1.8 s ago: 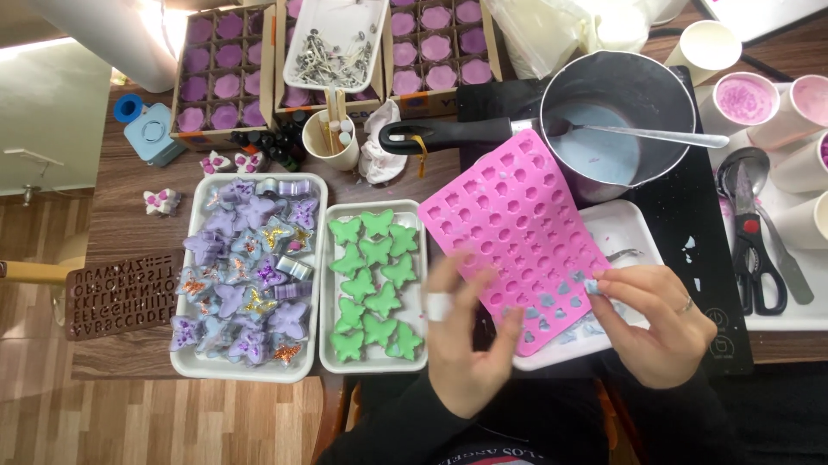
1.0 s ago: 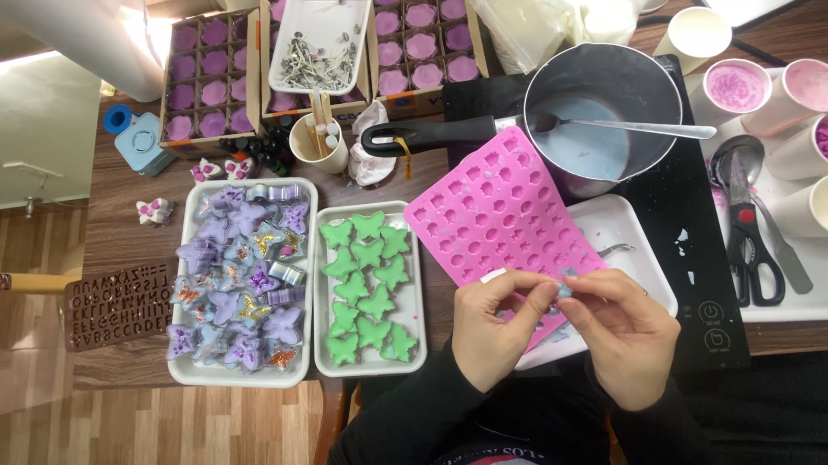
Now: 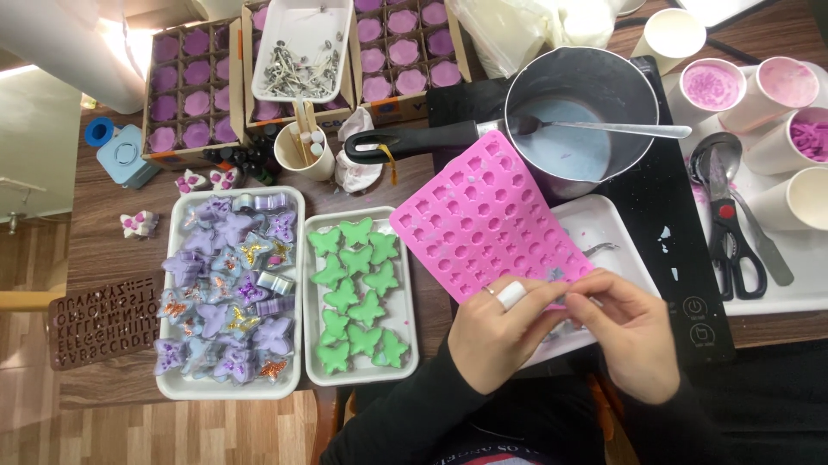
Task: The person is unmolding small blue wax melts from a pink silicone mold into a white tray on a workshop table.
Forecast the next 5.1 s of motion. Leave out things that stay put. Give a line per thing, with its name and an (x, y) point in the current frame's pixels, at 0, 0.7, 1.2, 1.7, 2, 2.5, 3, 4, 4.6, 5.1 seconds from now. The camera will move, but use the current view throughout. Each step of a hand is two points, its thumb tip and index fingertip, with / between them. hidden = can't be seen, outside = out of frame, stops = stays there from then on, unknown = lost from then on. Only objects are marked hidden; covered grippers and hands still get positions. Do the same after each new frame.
metal tweezers: (595, 249) (618, 245) (635, 242) (567, 297) (563, 298) (585, 305) (584, 296) (613, 287) (605, 286) (613, 295)
small blue wax melt: (560, 298) (520, 313) (518, 310) (515, 302) (517, 303) (516, 301) (519, 301) (523, 306) stops
left hand: (561, 314)/(561, 287) (531, 331)/(523, 300) (527, 328)/(522, 301) (519, 319)/(519, 289) (522, 321)/(520, 293) (522, 318)/(518, 290) (524, 317)/(522, 292) (529, 324)/(527, 294) stops
right hand: (573, 304)/(568, 294) (596, 268)/(595, 254) (657, 243)/(655, 229) (577, 304)/(547, 284) (578, 309)/(549, 284) (570, 317)/(565, 286) (579, 314)/(572, 286) (587, 301)/(580, 277) (578, 300)/(571, 279) (576, 302)/(576, 284)

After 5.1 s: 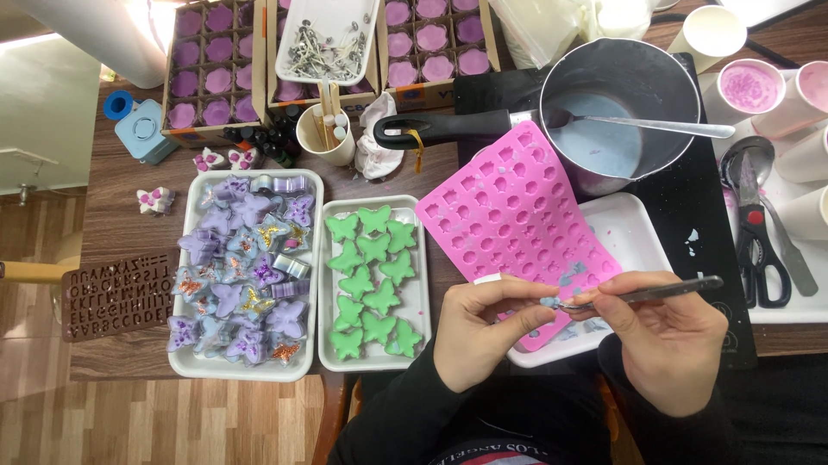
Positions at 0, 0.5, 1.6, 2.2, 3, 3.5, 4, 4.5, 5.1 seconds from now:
metal tweezers: (643, 294) (653, 300) (650, 308) (652, 309) (648, 300) (643, 339) (649, 301) stops
left hand: (549, 319)/(553, 290) (548, 317)/(550, 288) (547, 321)/(548, 295) (547, 321)/(545, 300) (552, 321)/(551, 298) (543, 312)/(543, 290) (548, 320)/(541, 301) (546, 315)/(541, 272) (548, 323)/(544, 294)
right hand: (601, 300)/(602, 282) (611, 301)/(615, 282) (604, 306)/(610, 285) (612, 308)/(618, 294) (608, 305)/(613, 291) (597, 311)/(608, 304) (607, 307)/(613, 286) (607, 309)/(613, 288) (604, 302)/(608, 281)

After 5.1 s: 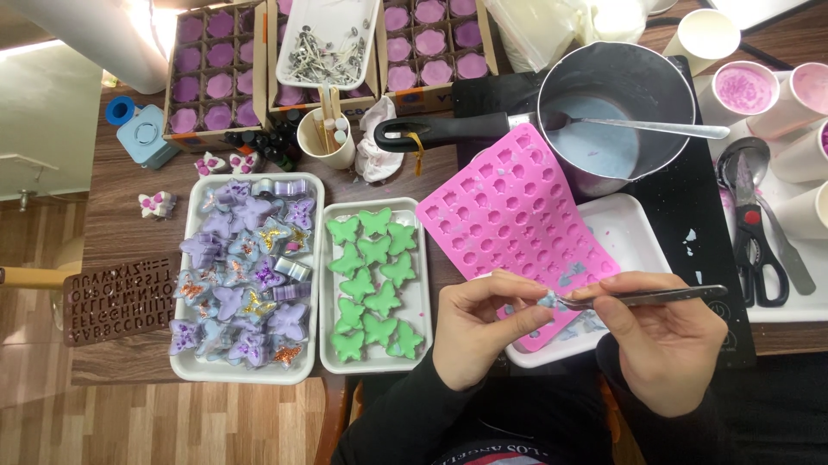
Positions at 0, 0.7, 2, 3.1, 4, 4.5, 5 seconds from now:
metal tweezers: (642, 297) (658, 295) (596, 287) (640, 294) (642, 291) (611, 280) (627, 277)
right hand: (601, 301)/(605, 280) (617, 300)/(622, 286) (598, 289)/(585, 281) (610, 302)/(609, 287) (616, 302)/(614, 279) (610, 289)/(594, 276) (613, 287)/(604, 272)

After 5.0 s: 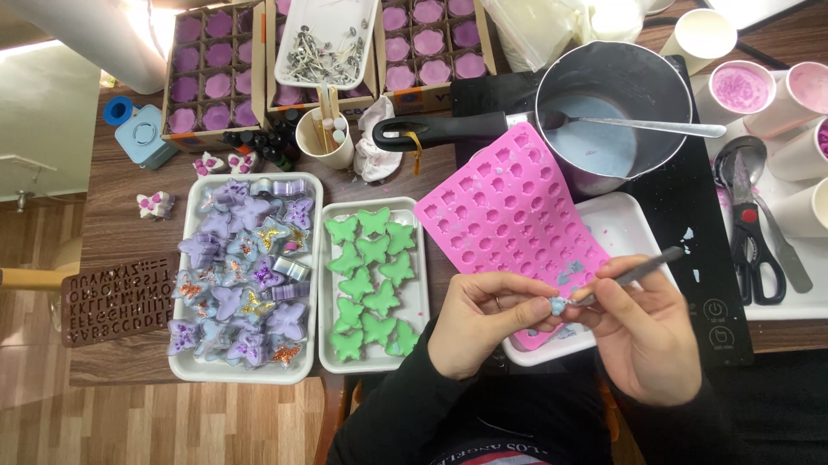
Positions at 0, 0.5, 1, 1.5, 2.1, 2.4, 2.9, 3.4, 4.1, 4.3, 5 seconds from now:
metal tweezers: (626, 276) (643, 280) (628, 286) (608, 279) (616, 281) (605, 277) (628, 282) (622, 282) (617, 282) (614, 283) (608, 279)
small blue wax melt: (558, 305) (541, 286) (552, 292) (554, 304) (549, 305) (553, 303) (558, 283) (565, 281) (559, 278) (560, 278) (558, 286)
left hand: (541, 308)/(552, 290) (532, 286)/(552, 276) (547, 301)/(520, 264) (547, 303)/(521, 268) (541, 309)/(514, 262) (543, 306)/(516, 257) (551, 292)/(557, 271) (556, 292)/(558, 275) (552, 290)/(551, 272) (555, 293)/(550, 275) (551, 299)/(550, 282)
right hand: (612, 287)/(603, 272) (626, 286)/(620, 272) (611, 288)/(604, 270) (600, 284)/(592, 277) (599, 287)/(591, 272) (598, 281)/(588, 271) (619, 284)/(612, 267) (612, 281)/(604, 272) (614, 280)/(602, 272) (608, 283)/(599, 272) (607, 277)/(593, 271)

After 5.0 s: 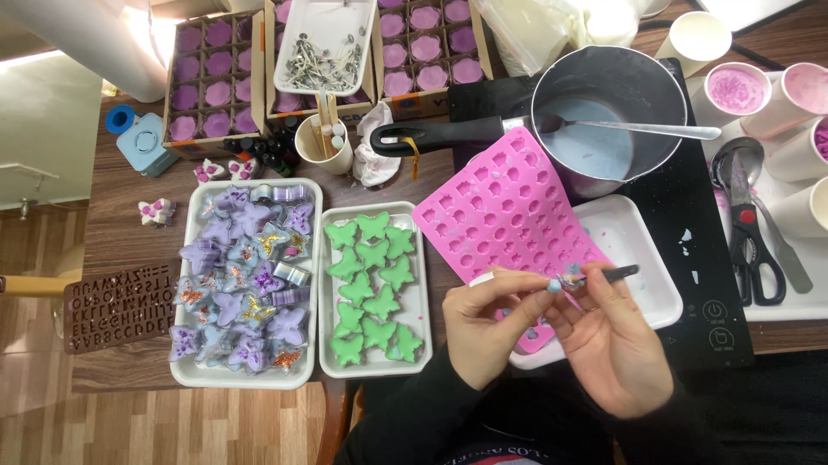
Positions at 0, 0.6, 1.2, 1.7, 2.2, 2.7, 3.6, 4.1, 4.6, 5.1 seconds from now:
pink silicone mold: (512, 236) (512, 236) (512, 236) (512, 236) (512, 236) (508, 247) (467, 242) (417, 273) (426, 282) (481, 291)
metal tweezers: (603, 278) (664, 259) (602, 266) (568, 265) stops
small blue wax melt: (554, 285) (547, 288) (550, 288) (560, 292) (587, 265) (574, 237) (570, 232) (497, 188) hidden hidden
left hand: (547, 299)/(546, 282) (539, 300)/(542, 280) (538, 299)/(545, 282) (544, 294)/(524, 284) (507, 305)/(474, 285) (496, 296)/(460, 255) (478, 316)/(434, 268) (436, 320)/(378, 281) (444, 322)/(374, 275) (487, 326)/(462, 287)
right hand: (602, 276)/(589, 270) (626, 265)/(635, 243) (609, 271)/(616, 242) (563, 308)/(563, 281) (581, 279)/(584, 255) (570, 251)/(570, 231) (570, 246)/(567, 220) (498, 198)/(493, 182) (523, 212)/(518, 187) (548, 305)/(534, 265)

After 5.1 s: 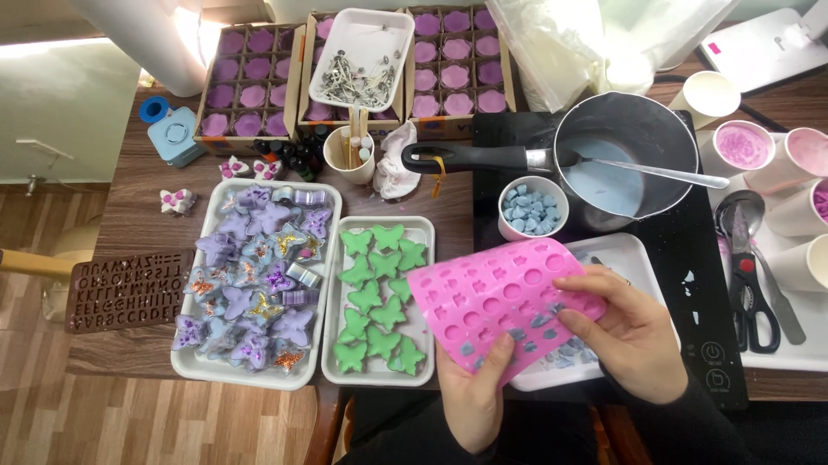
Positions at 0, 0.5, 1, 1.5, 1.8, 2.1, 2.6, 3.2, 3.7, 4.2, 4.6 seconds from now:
pink silicone mold: (502, 304) (482, 294) (484, 292) (487, 286) (485, 287) (484, 286) (486, 286) (491, 289) (494, 290) (482, 280) (473, 280)
small blue wax melt: hidden hidden hidden hidden hidden (548, 308) (573, 300) (608, 300) (598, 296) (554, 205) hidden
left hand: (506, 337)/(483, 298) (528, 341)/(459, 298) (534, 334)/(465, 293) (523, 322)/(476, 286) (521, 319)/(475, 282) (517, 315)/(475, 280) (517, 316)/(466, 277) (528, 348)/(474, 285) (520, 348)/(469, 285) (506, 337)/(465, 286) (504, 326)/(466, 280)
right hand: (565, 323)/(555, 284) (559, 305)/(552, 273) (563, 309)/(556, 280) (546, 318)/(553, 283) (544, 320)/(553, 287) (544, 323)/(549, 290) (573, 312)/(565, 285) (620, 312)/(605, 289) (600, 312)/(606, 290) (555, 216)/(555, 198) (530, 335)/(522, 302)

